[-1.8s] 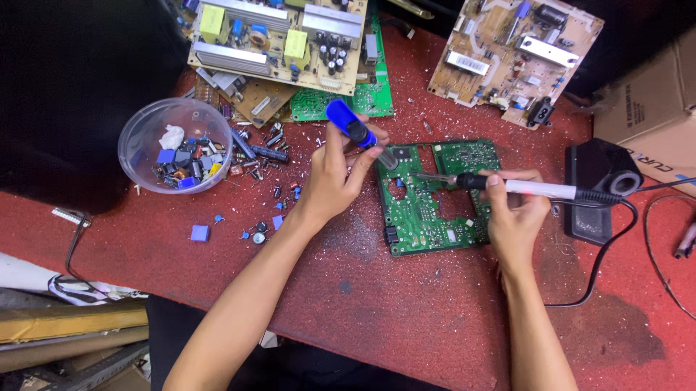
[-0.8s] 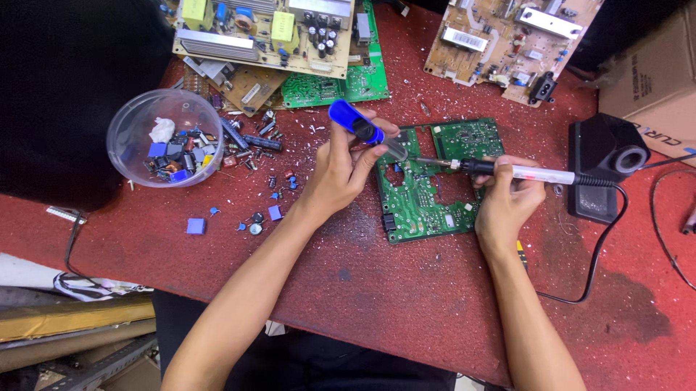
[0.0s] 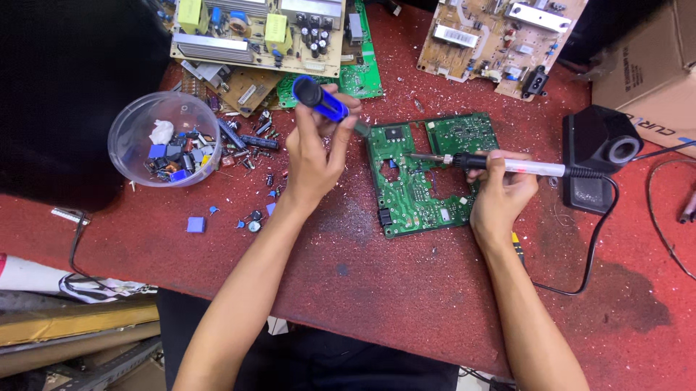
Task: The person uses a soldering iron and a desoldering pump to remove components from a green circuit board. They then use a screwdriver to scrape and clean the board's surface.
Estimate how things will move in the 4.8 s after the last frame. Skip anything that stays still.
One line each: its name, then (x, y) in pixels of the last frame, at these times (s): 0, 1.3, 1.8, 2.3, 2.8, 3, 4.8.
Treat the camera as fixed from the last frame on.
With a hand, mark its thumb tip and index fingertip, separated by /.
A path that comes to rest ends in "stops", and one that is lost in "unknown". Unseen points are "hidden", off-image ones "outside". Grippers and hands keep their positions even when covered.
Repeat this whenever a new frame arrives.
blue and silver desoldering pump: (331, 108) (317, 116) (291, 118) (326, 103) (337, 107) (349, 114) (325, 129)
white-handled soldering iron: (502, 164) (501, 147) (500, 151) stops
left hand: (352, 116)/(334, 89) (278, 105)/(335, 126) (258, 90)/(293, 100) (327, 110)/(306, 96) (351, 117)/(338, 87) (369, 127)/(353, 94) unknown
right hand: (495, 150)/(495, 153) (491, 145)/(501, 134) (496, 141)/(506, 143) (503, 145)/(509, 149) stops

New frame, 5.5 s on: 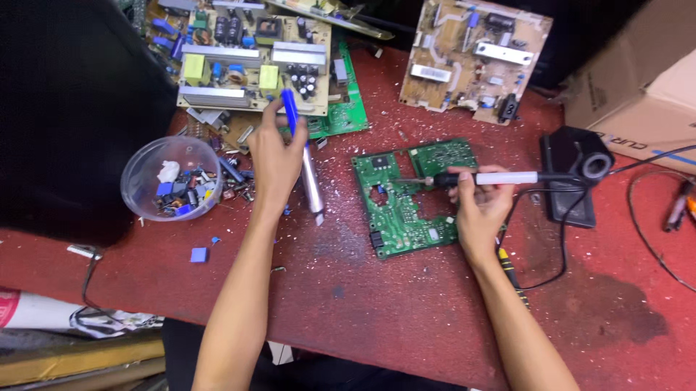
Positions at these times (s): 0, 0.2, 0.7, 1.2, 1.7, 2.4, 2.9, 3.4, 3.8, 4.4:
blue and silver desoldering pump: (302, 153) (302, 142) (310, 123) (317, 121) (311, 116) (345, 132) (337, 128) (341, 130) (345, 131) (349, 132)
white-handled soldering iron: (478, 178) (468, 189) (477, 180) (466, 196) (479, 179) (479, 180) (464, 178) (468, 182) (464, 184) (473, 177)
left hand: (304, 121)/(284, 100) (293, 117)/(282, 89) (323, 124)/(299, 89) (329, 131)/(310, 96) (322, 122)/(297, 98) (354, 142)/(337, 113) (347, 138)/(329, 110) (351, 140)/(333, 111) (355, 143)/(338, 114) (360, 146)/(340, 112)
right hand: (464, 173)/(482, 169) (449, 178)/(469, 178) (467, 174)/(481, 168) (450, 187)/(460, 186) (473, 170)/(474, 172) (474, 170)/(476, 172) (448, 170)/(454, 172) (450, 178)/(460, 175) (445, 177)/(454, 178) (455, 173)/(479, 161)

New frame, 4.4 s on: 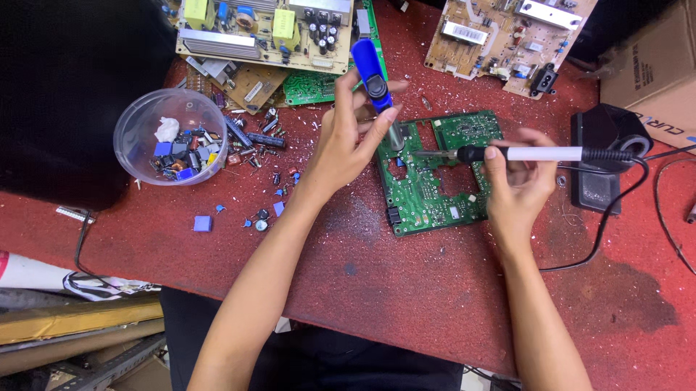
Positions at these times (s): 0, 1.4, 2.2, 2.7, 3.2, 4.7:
blue and silver desoldering pump: (378, 95) (380, 96) (416, 117) (367, 94) (364, 90) (354, 84)
left hand: (393, 111)/(374, 69) (393, 114)/(376, 72) (420, 135)/(412, 98) (387, 109)/(361, 72) (383, 110)/(359, 72) (375, 104)/(348, 66)
right hand: (492, 149)/(522, 136) (507, 146)/(515, 139) (519, 150)/(529, 145) (514, 147)/(522, 141) (509, 149)/(516, 145) (507, 144)/(513, 141)

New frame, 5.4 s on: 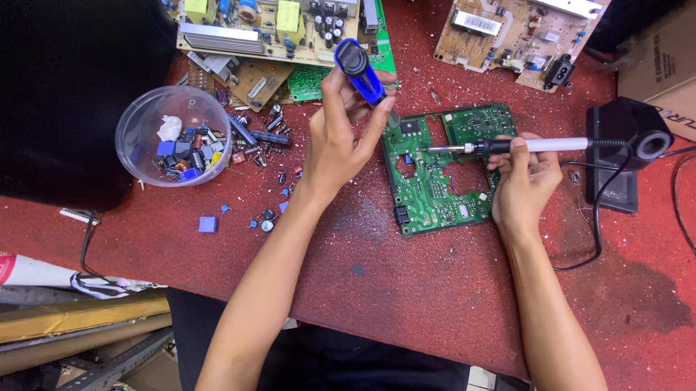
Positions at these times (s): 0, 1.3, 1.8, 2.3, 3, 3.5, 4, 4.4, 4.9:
blue and silver desoldering pump: (368, 84) (374, 88) (375, 88) (374, 89) (376, 89) (377, 90) (376, 89) (363, 83) (312, 101)
left hand: (389, 103)/(364, 65) (395, 105)/(371, 71) (396, 106)/(373, 71) (397, 106)/(371, 72) (397, 107)/(372, 70) (397, 107)/(372, 70) (397, 107)/(374, 72) (380, 94)/(357, 62) (264, 62)/(310, 106)
right hand: (520, 138)/(524, 136) (510, 131)/(519, 139) (512, 132)/(522, 128) (516, 131)/(520, 130) (509, 131)/(520, 132) (510, 133)/(518, 132) (509, 128)/(514, 134) (511, 134)/(524, 130) (517, 137)/(528, 133)

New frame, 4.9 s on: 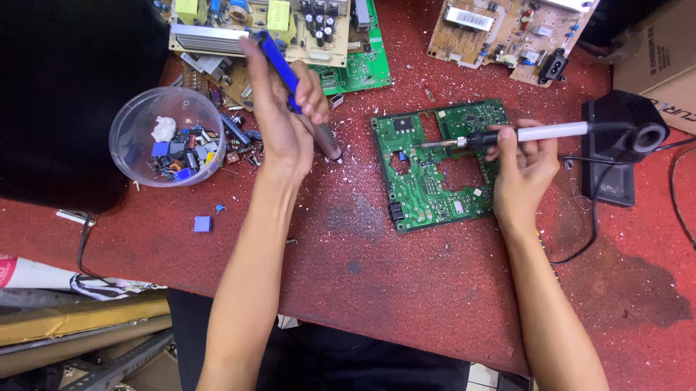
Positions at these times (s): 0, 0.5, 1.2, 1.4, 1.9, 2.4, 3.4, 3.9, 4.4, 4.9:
blue and silver desoldering pump: (298, 96) (335, 93) (338, 69) (343, 71) (347, 75) (350, 79) (356, 89) stops
left hand: (247, 57)/(297, 101) (332, 82)/(297, 70) (354, 77)/(331, 46) (362, 80)/(338, 52) (367, 81)/(343, 57) (371, 84)/(344, 64) (378, 94)/(360, 72) (373, 95)/(355, 75) (368, 101)/(355, 75) (368, 99)/(354, 73)
right hand: (508, 130)/(519, 126) (507, 124)/(516, 122) (511, 125)/(515, 127) (510, 124)/(514, 126) (506, 125)/(506, 127) (503, 123)/(503, 127) (506, 126)/(513, 126) stops

